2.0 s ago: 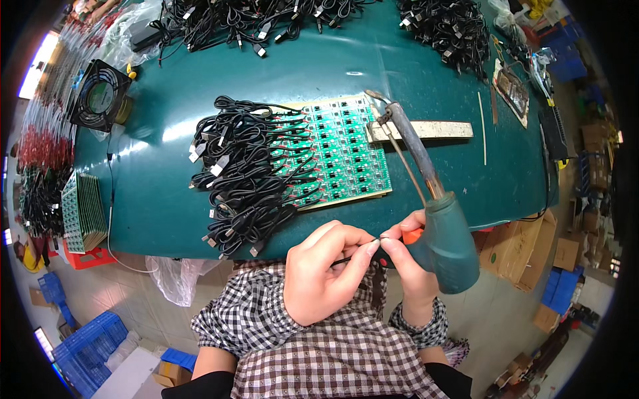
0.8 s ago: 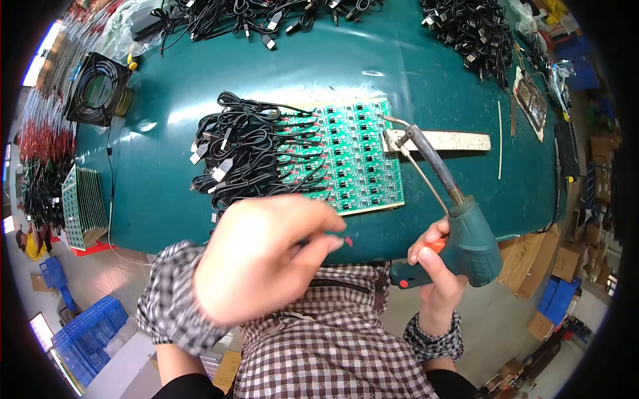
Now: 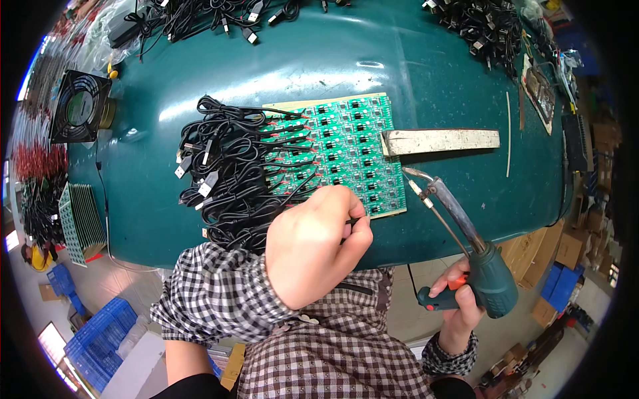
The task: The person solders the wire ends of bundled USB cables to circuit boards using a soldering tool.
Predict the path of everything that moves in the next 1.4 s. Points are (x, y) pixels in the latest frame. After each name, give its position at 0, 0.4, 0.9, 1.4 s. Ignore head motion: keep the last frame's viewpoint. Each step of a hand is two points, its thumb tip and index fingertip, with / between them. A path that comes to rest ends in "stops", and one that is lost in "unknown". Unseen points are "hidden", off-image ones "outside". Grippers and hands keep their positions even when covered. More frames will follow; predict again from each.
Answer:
green soldering gun: (486, 264) (476, 275) (467, 283) (463, 284)
left hand: (358, 223)/(354, 218) (349, 212)/(344, 212) stops
right hand: (462, 290)/(459, 259) (454, 299)/(446, 277) (435, 310)/(445, 281) (429, 310)/(441, 284)

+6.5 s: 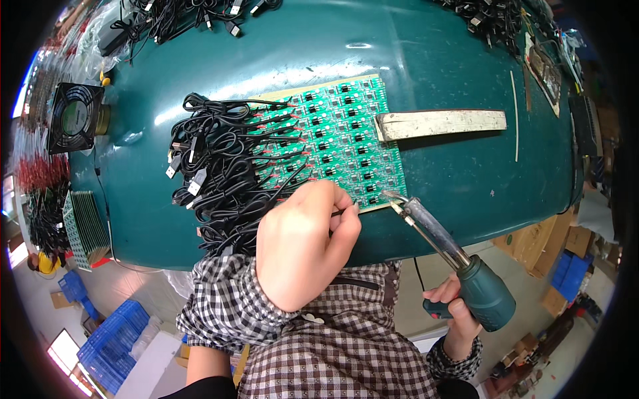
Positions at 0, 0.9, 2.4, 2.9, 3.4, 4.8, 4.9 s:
green soldering gun: (477, 275) (471, 282) (456, 287) (456, 286) (460, 287) stops
right hand: (451, 303)/(445, 271) (447, 307)/(441, 279) (416, 309)/(432, 287) (413, 308)/(430, 285) (422, 310)/(437, 284) (432, 310)/(435, 277) (436, 311)/(435, 277)

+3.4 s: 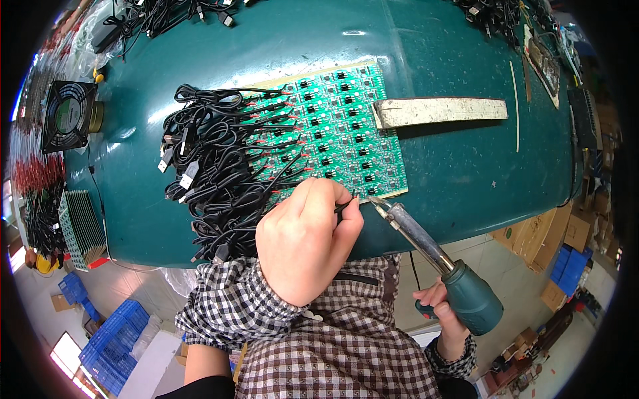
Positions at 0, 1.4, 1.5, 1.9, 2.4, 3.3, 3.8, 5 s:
green soldering gun: (462, 280) (464, 280) (466, 279) (502, 237) (529, 167) (524, 161) stops
bundled black USB cable: (339, 209) (340, 209) (340, 209) (340, 208) (340, 211) (286, 265) stops
right hand: (424, 305)/(439, 278) (435, 305)/(436, 270) (439, 305)/(436, 271) (489, 260)/(471, 226) (534, 183)/(510, 162) (525, 174)/(504, 155) (529, 166)/(505, 151) (523, 169)/(506, 153)

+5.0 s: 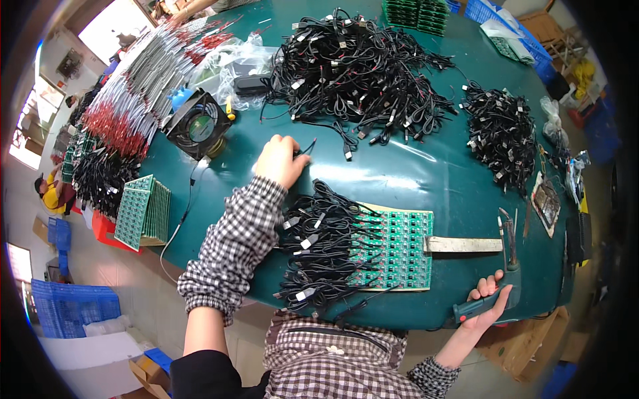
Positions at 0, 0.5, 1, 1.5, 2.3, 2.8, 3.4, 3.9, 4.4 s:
green soldering gun: (511, 277) (500, 281) (479, 284) (484, 282) (481, 289) (482, 305) (473, 301) (483, 307) (480, 327)
bundled black USB cable: (300, 155) (349, 291) (401, 314) (415, 319) (400, 322) (399, 322) (420, 320) (311, 255) (324, 245)
left hand: (303, 157)/(292, 150) (371, 283)/(369, 280) (420, 315)/(421, 310) (424, 321)/(423, 314) (413, 315)/(416, 309) (415, 314)/(416, 309) (412, 322)/(417, 317) (382, 273)/(385, 269) (389, 275)/(390, 270)
right hand: (509, 284)/(499, 274) (479, 299)/(479, 279) (432, 306)/(452, 280) (442, 309)/(459, 282) (432, 311)/(456, 286) (435, 316)/(458, 297) (425, 318)/(448, 297) (451, 325)/(463, 307) (464, 341)/(462, 321)

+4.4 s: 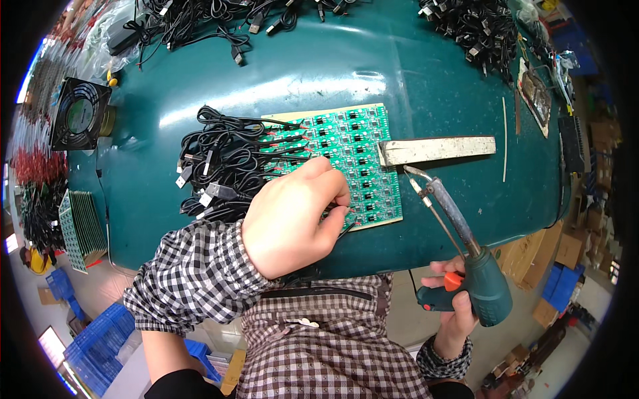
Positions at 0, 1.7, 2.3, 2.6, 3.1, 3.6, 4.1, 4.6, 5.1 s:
green soldering gun: (482, 267) (456, 287) (454, 287) (454, 287) (460, 285) (463, 286) (464, 288) (454, 293) (452, 292)
bundled black USB cable: (230, 196) (232, 204) (230, 203) (229, 203) (229, 204) (230, 210) (230, 224) stops
right hand: (463, 291)/(456, 256) (420, 316)/(434, 286) (413, 318)/(429, 289) (413, 315)/(429, 287) (425, 316)/(436, 285) (441, 311)/(438, 282) (439, 313)/(441, 283) (421, 320)/(429, 296) (416, 319)/(431, 292)

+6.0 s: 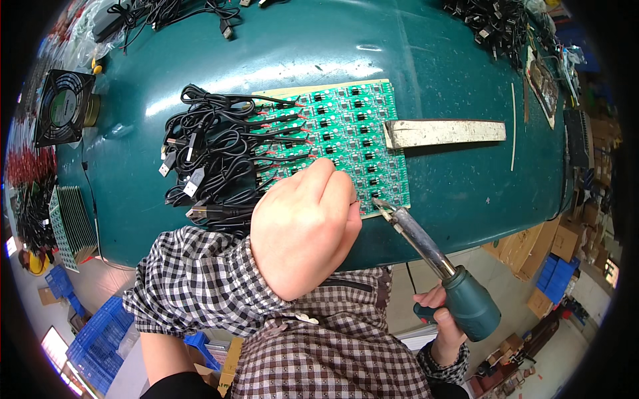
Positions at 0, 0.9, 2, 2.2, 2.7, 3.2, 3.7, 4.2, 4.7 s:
green soldering gun: (462, 285) (520, 175) (517, 173) (511, 168) hidden hidden hidden (524, 124) (515, 167)
bundled black USB cable: (224, 212) (224, 216) (260, 205) stops
bundled black USB cable: (224, 17) (224, 17) (201, 52) (190, 48) (117, 85) (142, 94) (121, 100) (110, 102) (114, 120)
left hand: (344, 205)/(340, 202) (304, 241)/(320, 205) (213, 36)/(201, 42) (203, 43)/(193, 47) (124, 87)/(120, 81) (148, 94)/(143, 91) (130, 100)/(122, 95) (120, 102)/(111, 101) (130, 113)/(119, 107)
right hand: (429, 314)/(437, 286) (524, 194)/(503, 172) (519, 189)/(499, 170) (516, 184)/(495, 165) (522, 179)/(501, 158) (524, 172)/(502, 150) (524, 176)/(504, 154) (524, 175)/(504, 157) (513, 177)/(498, 160)

